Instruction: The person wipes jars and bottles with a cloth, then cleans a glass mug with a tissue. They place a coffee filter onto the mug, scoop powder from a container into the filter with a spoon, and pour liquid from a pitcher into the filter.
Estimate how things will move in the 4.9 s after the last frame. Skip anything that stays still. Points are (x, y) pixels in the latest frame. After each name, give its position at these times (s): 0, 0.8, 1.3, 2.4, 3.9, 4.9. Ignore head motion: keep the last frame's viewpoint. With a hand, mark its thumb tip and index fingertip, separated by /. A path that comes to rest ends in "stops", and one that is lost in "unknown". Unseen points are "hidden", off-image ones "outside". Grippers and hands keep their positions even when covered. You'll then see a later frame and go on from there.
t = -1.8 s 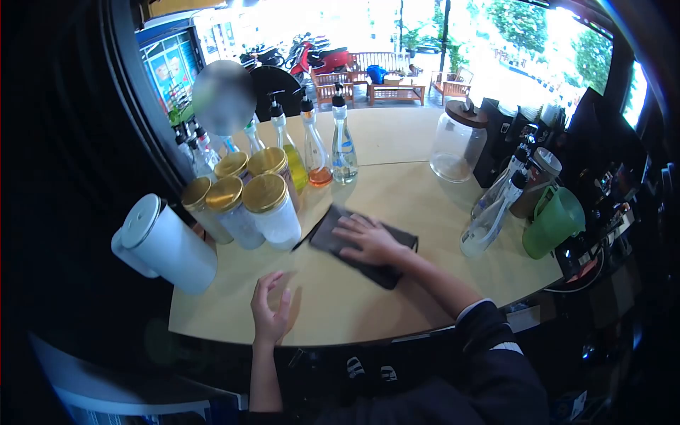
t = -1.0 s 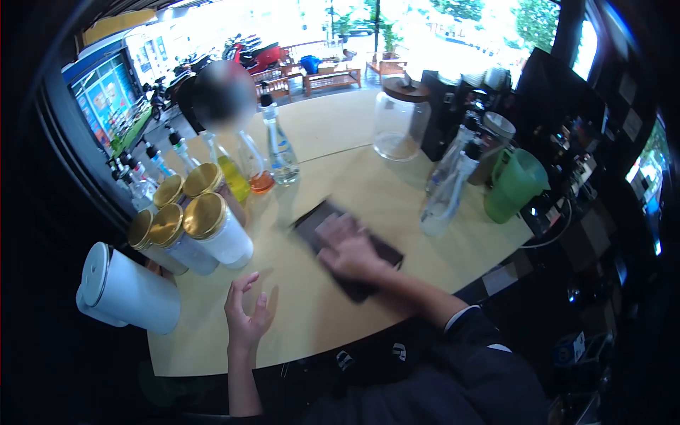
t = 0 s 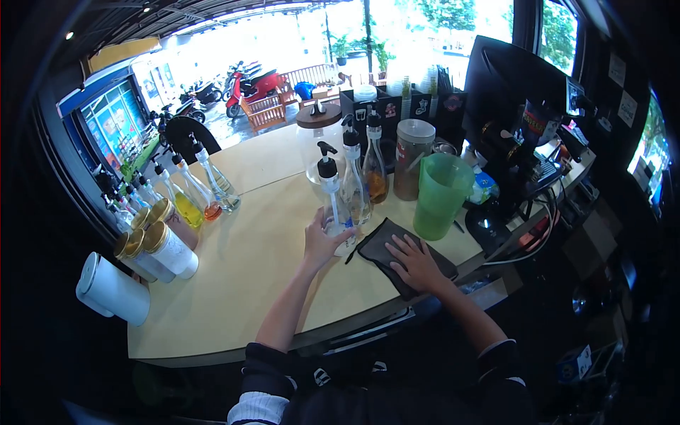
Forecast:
dark gray cloth: (406, 258) (393, 250) stops
pump bottle with white syrup: (336, 209) (249, 193) (238, 172) stops
pump bottle with clear syrup: (356, 183) (356, 183) (356, 183) (356, 183) (268, 162) (257, 163)
left hand: (355, 227)/(335, 207) (261, 203)/(244, 193) (242, 233)/(236, 225) (251, 215)/(249, 217) (269, 246)/(254, 221) (269, 248)/(254, 222)
right hand: (393, 262)/(389, 242) (252, 219)/(259, 190) (239, 192)/(250, 168) (256, 204)/(266, 197) (259, 176)/(274, 155) (253, 178)/(267, 157)

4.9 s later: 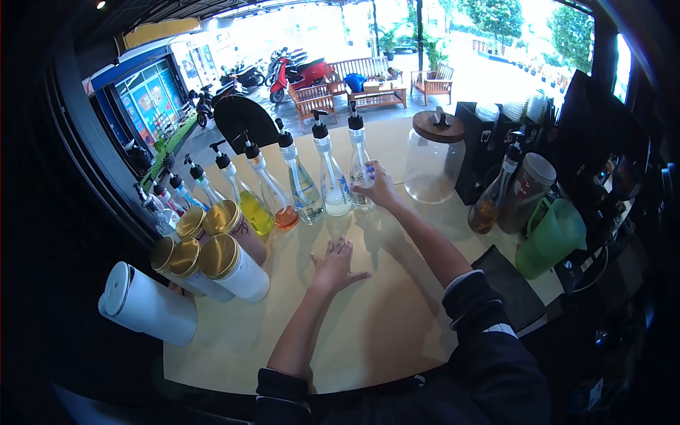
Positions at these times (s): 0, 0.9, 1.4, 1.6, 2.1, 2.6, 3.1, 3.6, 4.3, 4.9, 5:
dark gray cloth: (508, 289) (508, 289) (508, 289) (508, 289) (508, 289) (508, 289) (508, 289) (478, 273) (429, 201) (470, 255) (459, 241)
pump bottle with amber syrup: (492, 198) (492, 198) (499, 193) (477, 202) (377, 216) (343, 218) (310, 215) (295, 208) (281, 219) (285, 216) (285, 215)
large glass jar with wooden lid: (435, 157) (435, 157) (435, 157) (435, 157) (432, 159) (432, 173) (387, 240) (378, 243) stops
left hand: (370, 276)/(347, 240) (470, 228)/(458, 190) (506, 212)/(489, 187) (485, 219)/(466, 194) (396, 229)/(367, 206) (365, 230)/(334, 209) (336, 228)/(309, 207) (324, 226)/(300, 206) (307, 240)/(287, 218) (313, 235)/(290, 212) (312, 235)/(290, 211)
right hand: (349, 186)/(366, 162) (470, 234)/(472, 235) (501, 255)/(501, 241) (495, 234)/(501, 216) (425, 143)/(463, 117) (433, 158)/(461, 132) (418, 260)/(439, 194) (449, 267)/(441, 245) (402, 185)/(405, 171) (447, 242)/(451, 218) (434, 223)/(438, 202)

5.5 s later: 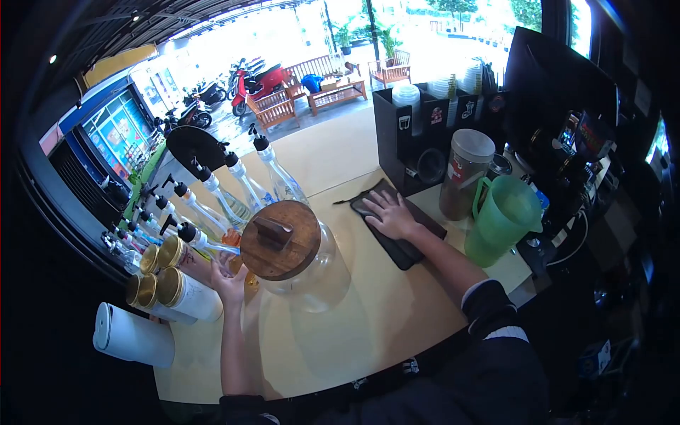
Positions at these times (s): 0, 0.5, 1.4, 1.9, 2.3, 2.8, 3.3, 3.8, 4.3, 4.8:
dark gray cloth: (396, 223) (439, 249) stops
pump bottle with amber syrup: (218, 252) (228, 256) (253, 251) (277, 246) (303, 212) (315, 191) (313, 179) stops
large glass jar with wooden lid: (297, 256) (297, 256) (350, 195) (357, 167) (356, 158) stops
left hand: (246, 262)/(220, 243) (253, 264)/(230, 250) (278, 260)/(252, 244) (301, 254)/(274, 238) (326, 223)/(298, 207) (336, 199)/(306, 187) (317, 264)/(302, 246) (317, 273)/(306, 254) stops
right hand: (367, 216)/(365, 197) (363, 267)/(375, 212) (334, 224)/(383, 170) (345, 193)/(363, 149) (345, 182)/(363, 140) (331, 228)/(337, 187) (319, 210)/(329, 182) (316, 201)/(324, 172) (315, 201)/(325, 170) (410, 246)/(420, 220)

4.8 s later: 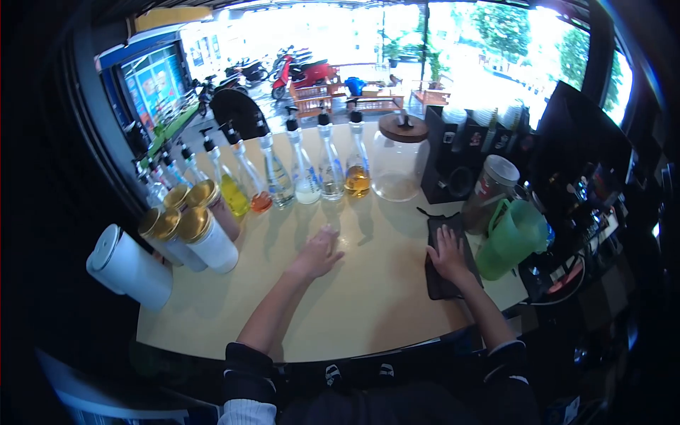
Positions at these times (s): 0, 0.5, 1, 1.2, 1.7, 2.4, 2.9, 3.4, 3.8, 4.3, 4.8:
dark gray cloth: (450, 257) (339, 260) (324, 319) (446, 274) (419, 245) (200, 334) (392, 287) (505, 295) (517, 310) (496, 283) (441, 291)
left hand: (341, 253)/(334, 231) (239, 310)/(232, 291) (248, 333)/(239, 319) (287, 356)/(277, 342) (294, 359)/(285, 346) (203, 390)/(192, 381) (294, 361)/(285, 349) (463, 332)/(464, 319) (511, 313)/(503, 300) (482, 253)/(472, 247) (426, 282)/(419, 272)
right hand: (429, 246)/(441, 226) (316, 271)/(306, 247) (305, 332)/(287, 314) (421, 264)/(426, 243) (397, 237)/(410, 217) (186, 355)/(176, 334) (370, 296)/(374, 265) (507, 314)/(508, 297) (546, 294)/(535, 282) (528, 252)/(526, 244) (474, 285)/(471, 273)

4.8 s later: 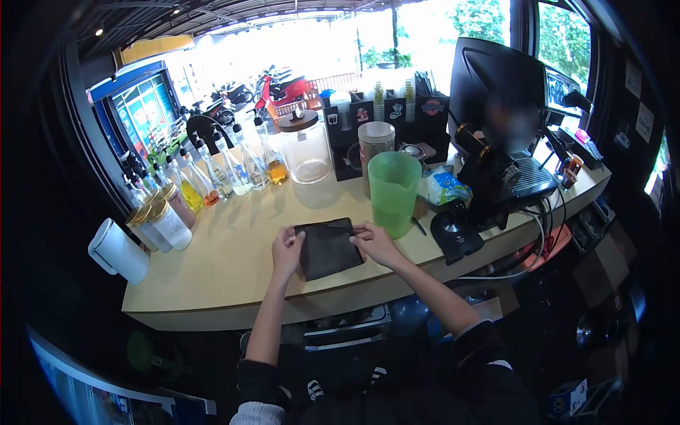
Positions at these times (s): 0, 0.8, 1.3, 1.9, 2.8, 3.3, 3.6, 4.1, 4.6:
green plastic pitcher: (394, 193) (385, 193) (281, 206) (184, 245) (167, 243) stops
plastic container of brown powder: (376, 147) (376, 147) (377, 160) (255, 161) (195, 202) stops
blue and green tissue pack: (444, 188) (444, 188) (444, 188) (444, 188) (444, 188) (444, 188) (444, 188) (439, 185) (426, 181)
left hand: (306, 237)/(302, 230) (403, 208)/(375, 176) (302, 222)/(263, 191) (197, 251)/(168, 237) (176, 245)/(147, 243) (341, 232)/(340, 205) (410, 233)/(422, 208) (423, 181)/(425, 191) (398, 179)/(404, 172)
right hand: (350, 237)/(351, 228) (415, 250)/(415, 238) (364, 157)/(403, 125) (233, 168)/(254, 121) (189, 208)/(201, 176) (316, 206)/(289, 214) (430, 184)/(400, 183) (465, 182)/(464, 177) (467, 189)/(469, 182)

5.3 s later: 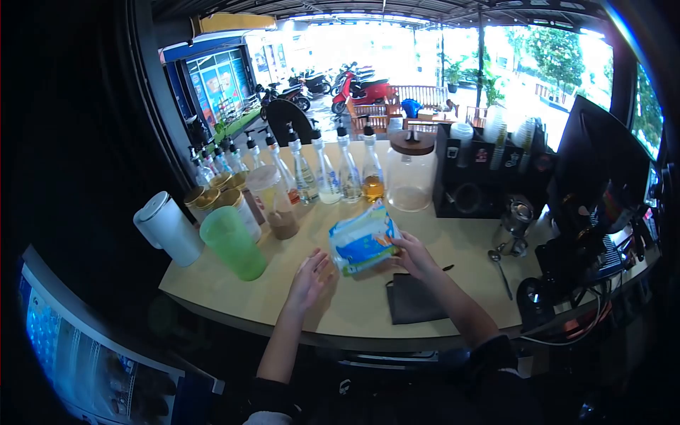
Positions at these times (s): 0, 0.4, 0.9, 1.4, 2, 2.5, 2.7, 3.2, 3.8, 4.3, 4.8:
blue and green tissue pack: (364, 239) (329, 207) stops
glass mug with metal coffee filter: (514, 224) (514, 224) (514, 224) (514, 224) (507, 219) (394, 219) (352, 226) (329, 233) stops
metal spoon: (500, 272) (500, 272) (500, 272) (500, 272) (504, 269) (499, 261) (476, 248) (423, 253) (349, 291) (318, 289) (318, 289)
left hand: (314, 253)/(319, 246) (271, 264)/(276, 255) (328, 247)/(331, 237) (499, 247)/(490, 222) (514, 236)/(505, 211) (404, 241)/(395, 217) (363, 247)/(353, 227) (343, 248)/(326, 228) (300, 265)/(275, 247) (319, 270)/(306, 251) (413, 311)/(410, 279)
right hand: (393, 234)/(388, 229) (341, 222)/(354, 203) (364, 224)/(373, 209) (494, 278)/(495, 278) (506, 293)/(508, 291) (504, 270)/(502, 262) (485, 260)/(481, 250) (432, 261)/(425, 250) (344, 290)/(346, 289) (347, 278)/(345, 269) (421, 271)/(420, 264)

